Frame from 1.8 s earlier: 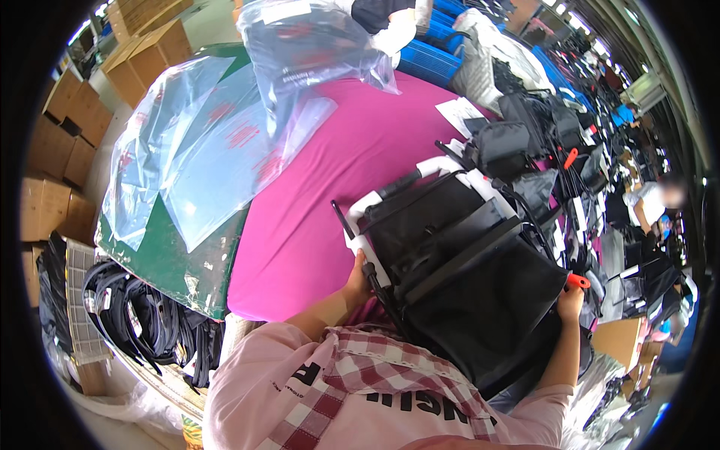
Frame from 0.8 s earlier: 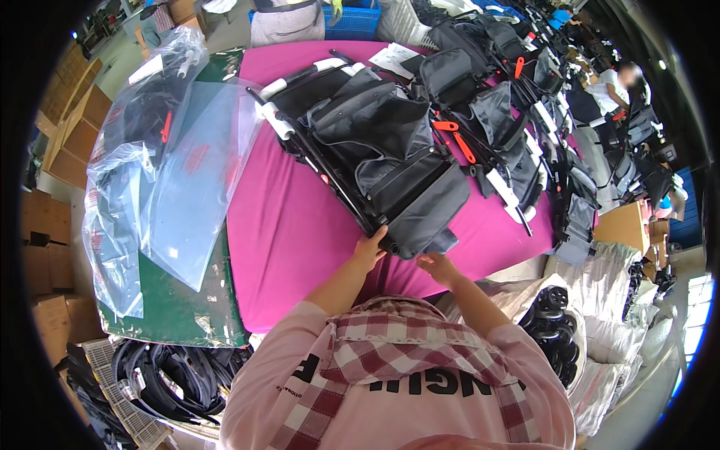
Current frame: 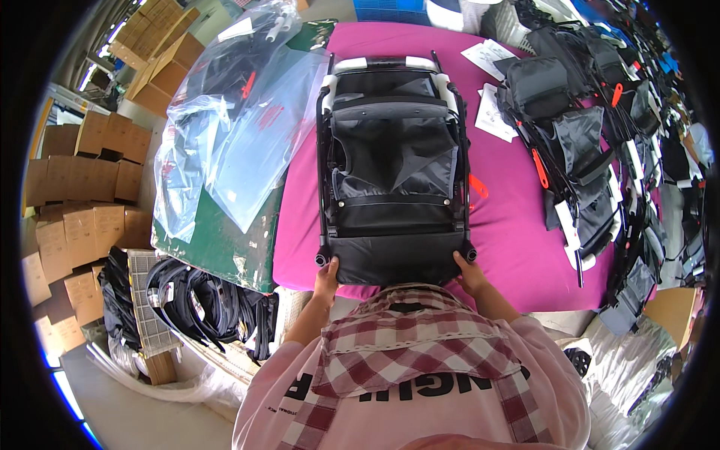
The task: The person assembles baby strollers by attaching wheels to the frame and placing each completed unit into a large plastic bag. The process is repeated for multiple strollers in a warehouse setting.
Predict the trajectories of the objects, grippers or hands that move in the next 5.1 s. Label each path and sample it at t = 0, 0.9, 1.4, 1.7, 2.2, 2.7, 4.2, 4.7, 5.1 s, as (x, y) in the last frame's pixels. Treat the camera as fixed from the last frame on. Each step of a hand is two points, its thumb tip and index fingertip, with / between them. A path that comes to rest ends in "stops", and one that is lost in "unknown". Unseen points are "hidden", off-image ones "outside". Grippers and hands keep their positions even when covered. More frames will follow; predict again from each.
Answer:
folded black stroller frame: (394, 174) (397, 168) (389, 117) stops
black stroller canopy: hidden hidden hidden hidden (178, 288) (181, 285) (186, 199) (310, 231) (371, 214)
left hand: (335, 257)/(342, 263) (334, 255)/(342, 242) (346, 255)/(319, 233) (324, 294)/(312, 283) (262, 298)/(258, 297) (227, 260)/(226, 266) (208, 257)/(208, 229) (228, 185)/(239, 165) (329, 187)/(330, 178)
right hand: (454, 254)/(453, 254) (478, 253)/(474, 234) (469, 212)/(468, 176) (340, 248)/(326, 230) (249, 257)/(235, 246) (242, 250)/(234, 239) (321, 269)/(319, 261) (499, 206)/(504, 181) (447, 222)/(473, 203)

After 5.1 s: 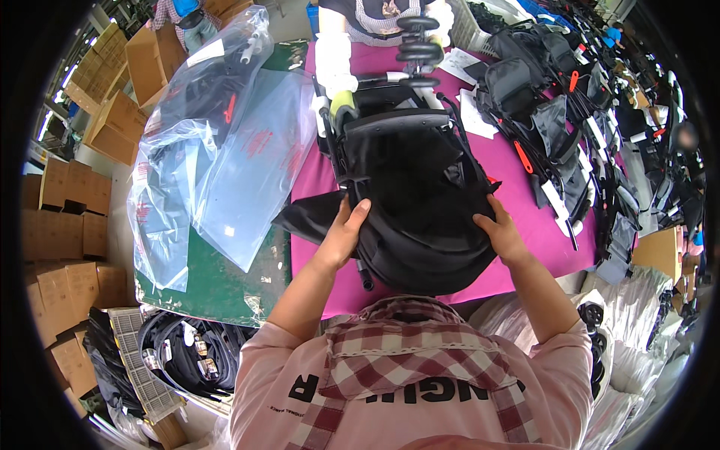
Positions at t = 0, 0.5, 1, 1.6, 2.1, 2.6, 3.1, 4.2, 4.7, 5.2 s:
black stroller canopy: (414, 219) (407, 185) (409, 156) stops
black stroller wheel set: hidden hidden hidden hidden hidden (510, 338) (514, 322) (383, 92) (387, 110) (391, 112)
black stroller wheel set: hidden hidden hidden hidden (582, 352) (528, 349) (538, 340) (470, 92) (435, 108) (436, 114)
left hand: (362, 201)/(348, 196) (365, 175)/(352, 172) (390, 142)/(371, 134) (428, 144)/(430, 128) (458, 271)/(464, 256) (479, 286)/(485, 273) (431, 277)/(433, 264) (369, 119)/(364, 110) (389, 141)/(385, 132) (385, 139)/(386, 125)
right hand: (475, 215)/(487, 196) (451, 157)/(445, 135) (484, 165)/(490, 151) (508, 347)/(521, 340) (568, 346)/(568, 354) (502, 345)/(502, 341) (513, 336)/(519, 331) (489, 109)/(493, 94) (443, 133)/(434, 129) (438, 135)/(436, 134)

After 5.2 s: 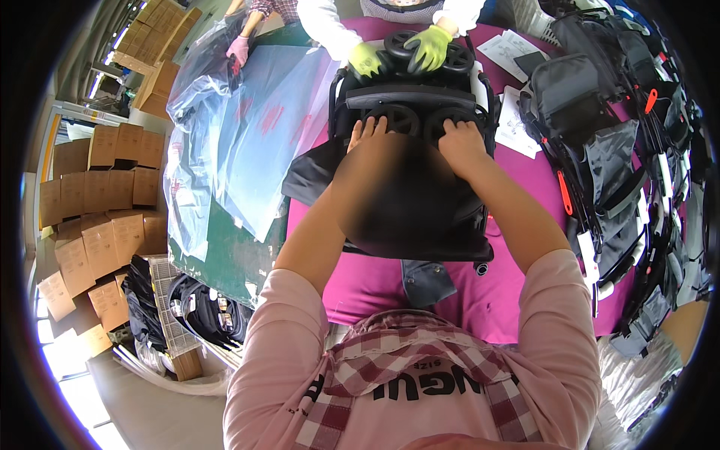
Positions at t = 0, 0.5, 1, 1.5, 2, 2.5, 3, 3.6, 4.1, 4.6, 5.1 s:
folded black stroller frame: (414, 163) (410, 160) (386, 153) (380, 169) stops
large clear plastic bag: (268, 141) (268, 141) (268, 141) (268, 141) (264, 219) (286, 222) (297, 237) (292, 269) (303, 277) (257, 310) (266, 293)
left hand: (386, 154)/(390, 136) (349, 253)/(347, 233) (353, 231)/(337, 207) (288, 209)/(286, 211) (316, 296)/(314, 289) (271, 244)/(253, 238) (255, 249)/(255, 253) (253, 273)/(264, 269) (308, 287)/(318, 280) (203, 325)/(202, 315) (220, 325)/(222, 324)
right hand: (455, 152)/(453, 150) (456, 267)/(461, 247) (477, 241)/(497, 223) (394, 287)/(399, 283) (329, 246)/(332, 246) (373, 280)/(383, 276) (406, 293)/(415, 294) (396, 288)/(403, 284) (361, 304)/(368, 297) (367, 267)/(361, 267) (308, 250)/(303, 251)

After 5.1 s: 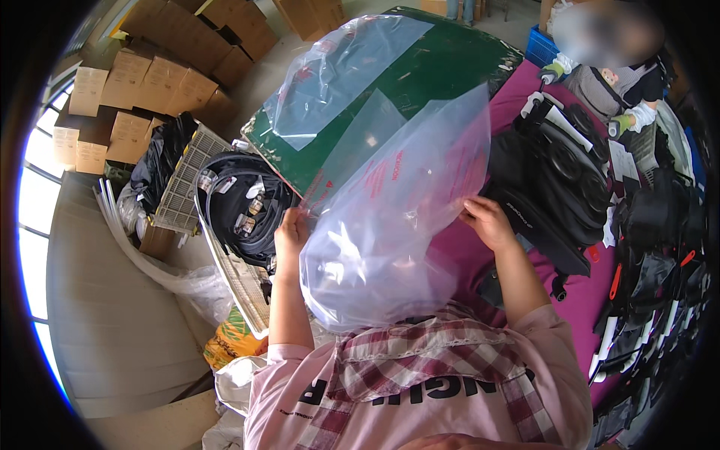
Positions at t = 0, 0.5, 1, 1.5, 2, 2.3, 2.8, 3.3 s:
large clear plastic bag: (388, 214) (406, 221) (394, 215) (403, 219) (424, 227) (427, 232) (439, 230) (119, 219)
left hand: (302, 215)/(303, 216) (363, 199)/(359, 185) (439, 249)/(437, 261) (443, 262)/(440, 259) (390, 234)/(379, 221) (348, 233)/(349, 231) (386, 264)/(397, 262) (118, 362)/(112, 355)
right hand: (469, 200)/(460, 198) (480, 231)/(484, 229) (431, 263)/(440, 260) (457, 248)/(454, 249) (494, 251)/(495, 254) (536, 239)/(541, 247) (509, 175)/(509, 169) (165, 143)/(133, 131)

